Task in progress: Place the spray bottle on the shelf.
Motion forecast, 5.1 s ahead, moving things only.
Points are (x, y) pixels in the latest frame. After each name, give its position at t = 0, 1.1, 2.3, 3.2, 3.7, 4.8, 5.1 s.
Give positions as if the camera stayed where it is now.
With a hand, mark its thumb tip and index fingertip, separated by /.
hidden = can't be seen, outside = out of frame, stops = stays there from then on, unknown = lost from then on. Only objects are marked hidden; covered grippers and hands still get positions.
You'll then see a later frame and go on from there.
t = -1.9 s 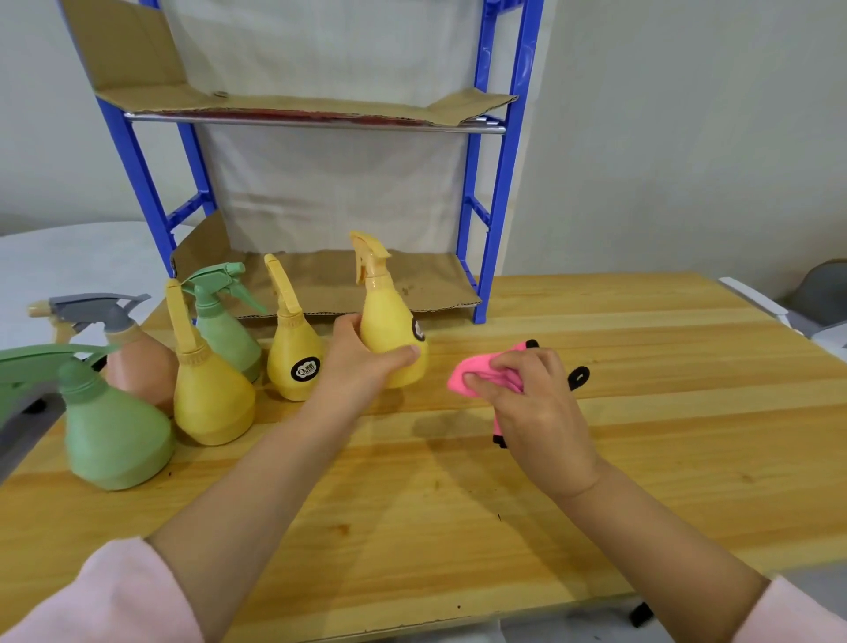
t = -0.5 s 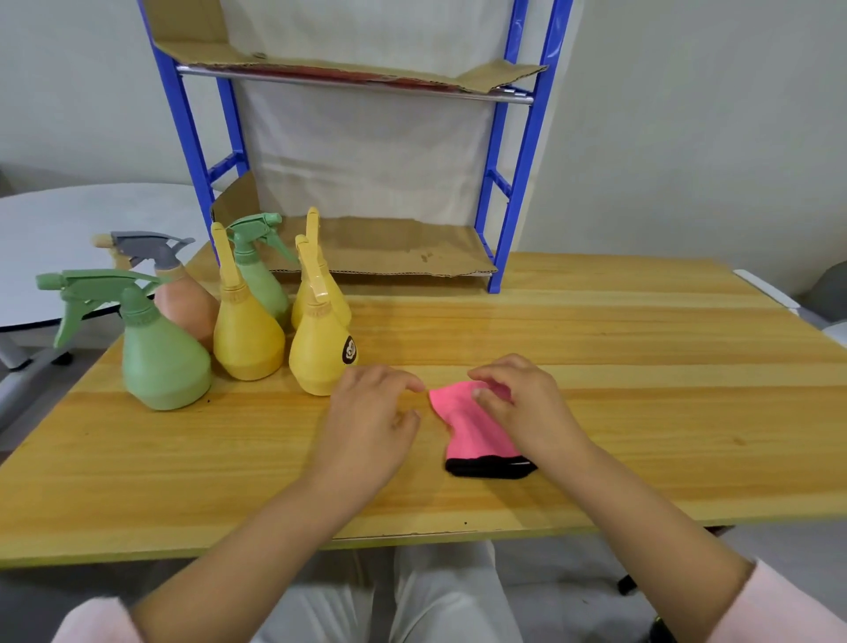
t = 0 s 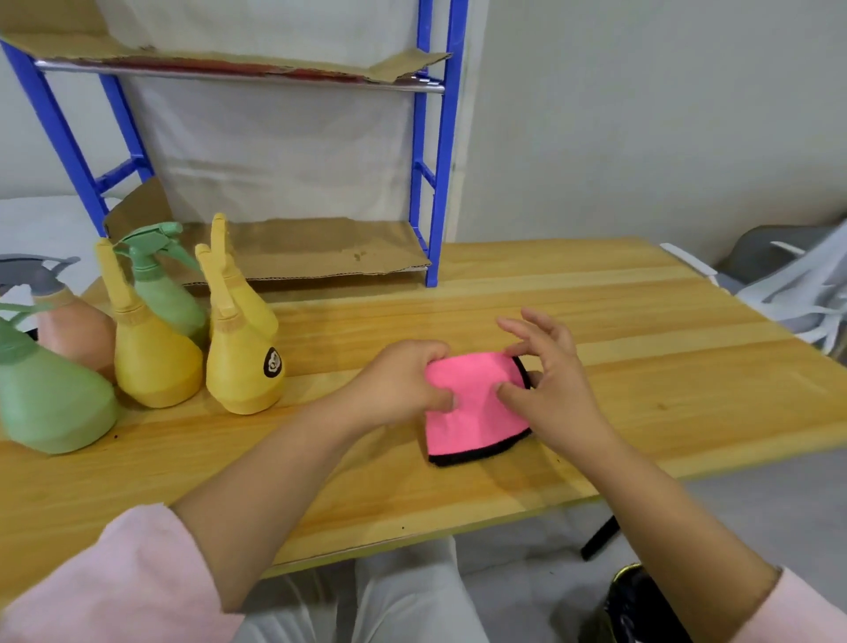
pink cloth with black trim: (474, 406) (547, 422) (547, 422) (547, 422) (547, 422) (547, 422) hidden
yellow spray bottle: (242, 351) (242, 351) (261, 352) (374, 224) (373, 211) stops
yellow spray bottle: (152, 347) (152, 347) (180, 355) (316, 212) (333, 214) (311, 190) (311, 190)
left hand: (454, 408)/(453, 388) (421, 355)/(416, 328) (178, 337)/(148, 321) (310, 183)/(308, 181) (322, 186)/(319, 181) (327, 203)/(328, 193) (220, 262)/(230, 255)
right hand: (497, 386)/(493, 320) (472, 342)/(466, 320) (231, 318)/(250, 317) (357, 187)/(375, 193) (360, 176)/(382, 185) (370, 216)/(375, 193) (262, 224)/(260, 218)

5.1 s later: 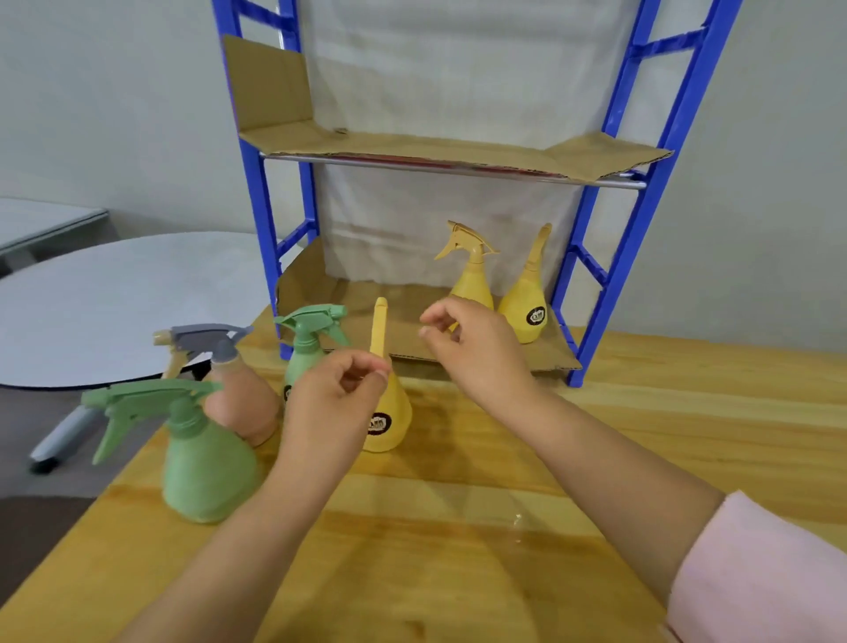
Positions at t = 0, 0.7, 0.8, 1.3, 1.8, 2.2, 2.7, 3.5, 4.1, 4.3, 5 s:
yellow spray bottle: (385, 400) (381, 384) (390, 351) (366, 287) (366, 283) (364, 274) stops
green spray bottle: (205, 457) (205, 457) (205, 457) (205, 457) (205, 457) (205, 457) (199, 461) (309, 50) (352, 90) (349, 91) (318, 70)
green spray bottle: (306, 355) (306, 355) (306, 355) (306, 355) (306, 355) (306, 355) (323, 377) (425, 68) (429, 94) (431, 94) (424, 88)
left hand: (380, 371)/(392, 367) (345, 368)/(350, 368) (343, 360)/(349, 362) (350, 363)/(355, 361) (353, 371)/(359, 371) (342, 376)/(347, 372) (150, 385)/(162, 367) outside outside outside (225, 243)/(249, 213)
right hand: (423, 326)/(421, 318) (384, 315)/(390, 304) (392, 284)/(398, 277) (370, 229)/(367, 213) (358, 236)/(382, 206) (297, 276)/(309, 291) (306, 310)/(314, 313) outside outside outside (290, 234)/(270, 185)

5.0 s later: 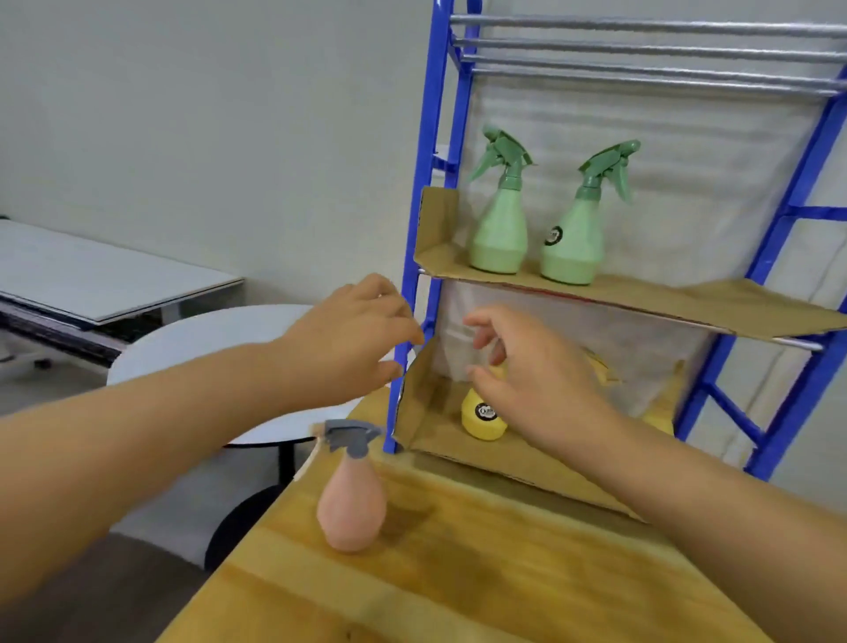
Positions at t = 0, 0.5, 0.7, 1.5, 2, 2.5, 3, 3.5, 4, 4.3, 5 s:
pink spray bottle with gray nozzle: (352, 495) (339, 511) (341, 509) (618, 361) (723, 250) (700, 255) (714, 227) stops
left hand: (400, 360)/(421, 335) (347, 442)/(350, 412) (342, 433)/(357, 431) (607, 224)/(638, 211) (600, 212)/(594, 167) (514, 235)/(517, 229) (517, 231)/(483, 223) (527, 239)/(495, 221) (527, 242)/(496, 221) (527, 242)/(493, 221) (529, 241)/(501, 227)
right hand: (467, 365)/(457, 320) (352, 477)/(355, 419) (349, 476)/(371, 412) (611, 310)/(606, 302) (721, 200)/(714, 219) (706, 216)/(702, 230) (741, 139)/(747, 123) (615, 210)/(621, 217) (559, 258)/(573, 236) (557, 255)/(571, 233) (559, 257)/(599, 235)

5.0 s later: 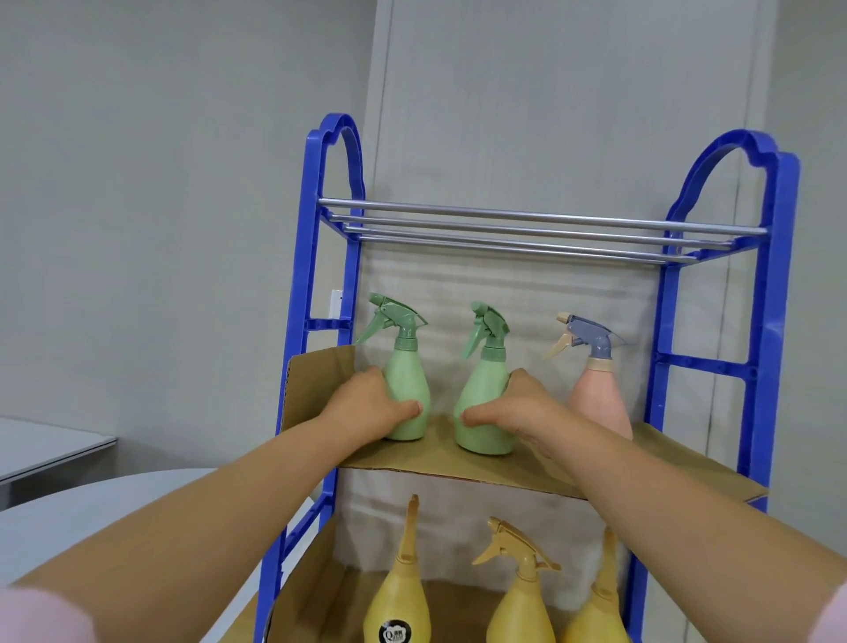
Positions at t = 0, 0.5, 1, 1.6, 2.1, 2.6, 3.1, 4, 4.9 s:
pink spray bottle with gray nozzle: (598, 390) (598, 390) (598, 390) (598, 390) (598, 390) (597, 407) (603, 408) (604, 405) (595, 405)
left hand: (421, 404)/(393, 386) (420, 404)/(393, 389) (425, 415)/(389, 384) (421, 416)/(396, 386) (420, 383)/(399, 348) (497, 427)/(468, 412) (505, 426)/(479, 411) (505, 432)/(483, 401) (356, 633)/(360, 593)
right hand: (457, 418)/(497, 388) (452, 420)/(500, 390) (456, 421)/(495, 390) (458, 422)/(491, 393) (540, 385)/(547, 360) (554, 412)/(620, 374) (569, 433)/(621, 377) (576, 419)/(629, 357) (366, 635)/(426, 572)

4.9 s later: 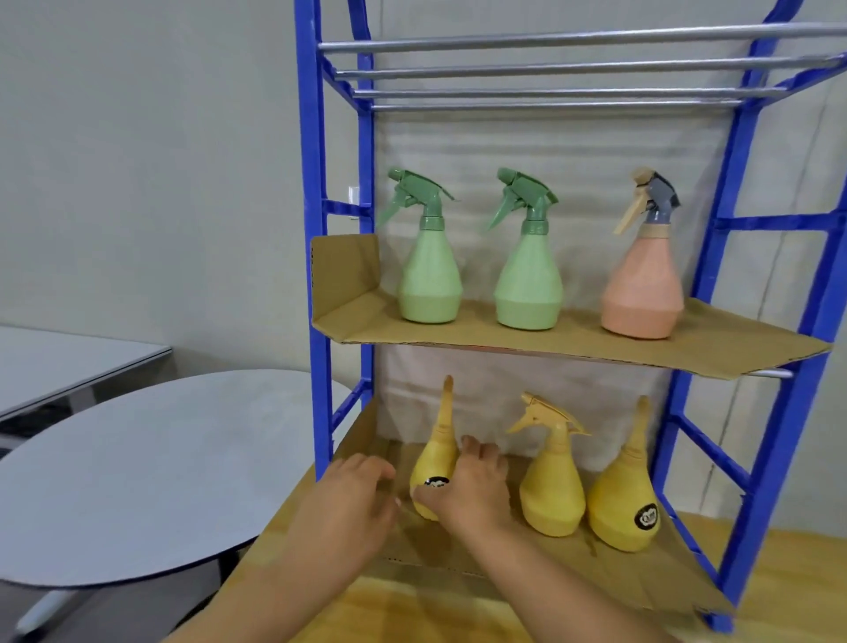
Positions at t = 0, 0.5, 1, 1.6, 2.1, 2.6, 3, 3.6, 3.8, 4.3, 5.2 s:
yellow spray bottle: (552, 481) (552, 481) (552, 481) (552, 481) (552, 481) (533, 479) (517, 480) (515, 468) (513, 469) (513, 468) (534, 470)
left hand: (403, 481)/(403, 452) (394, 493)/(402, 467) (415, 476)/(416, 450) (426, 484)/(408, 446) (421, 487)/(394, 448) (458, 507)/(458, 473) (503, 514)/(503, 493) (448, 489)/(407, 443) (445, 489)/(405, 443) (446, 487)/(405, 445) (543, 533)/(511, 474)
right hand: (412, 486)/(462, 438) (419, 496)/(454, 443) (409, 495)/(453, 432) (416, 489)/(452, 427) (535, 433)/(525, 405) (529, 419)/(529, 411) (516, 449)/(532, 398) (496, 504)/(529, 461) (496, 503)/(527, 462) (495, 501)/(527, 461) (628, 442)/(636, 432)

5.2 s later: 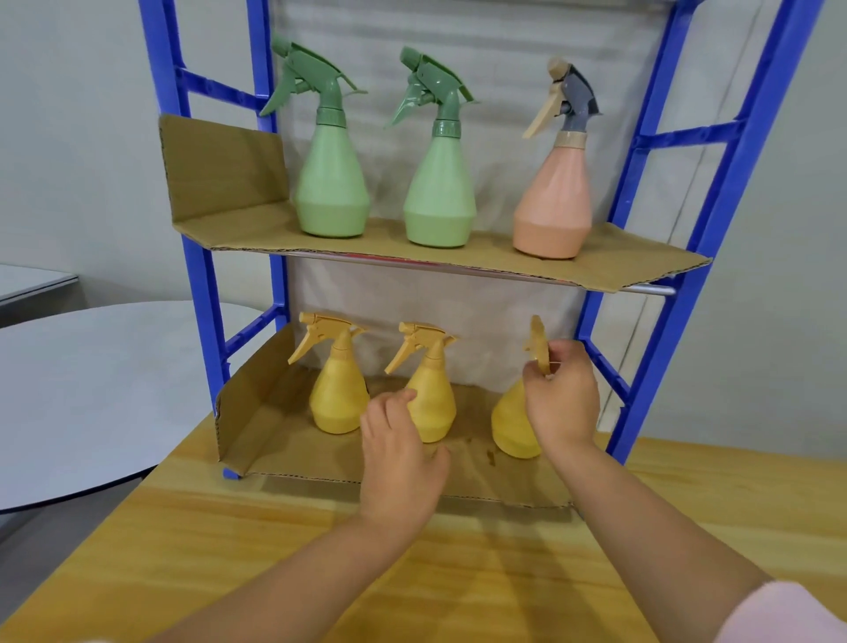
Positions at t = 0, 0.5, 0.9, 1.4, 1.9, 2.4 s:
left hand: (439, 447)/(413, 392) (482, 452)/(465, 395) (460, 442)/(433, 392) (441, 420)/(400, 388) stops
right hand: (531, 362)/(540, 352) (522, 374)/(548, 351) (495, 415)/(556, 375) (495, 418)/(549, 376) stops

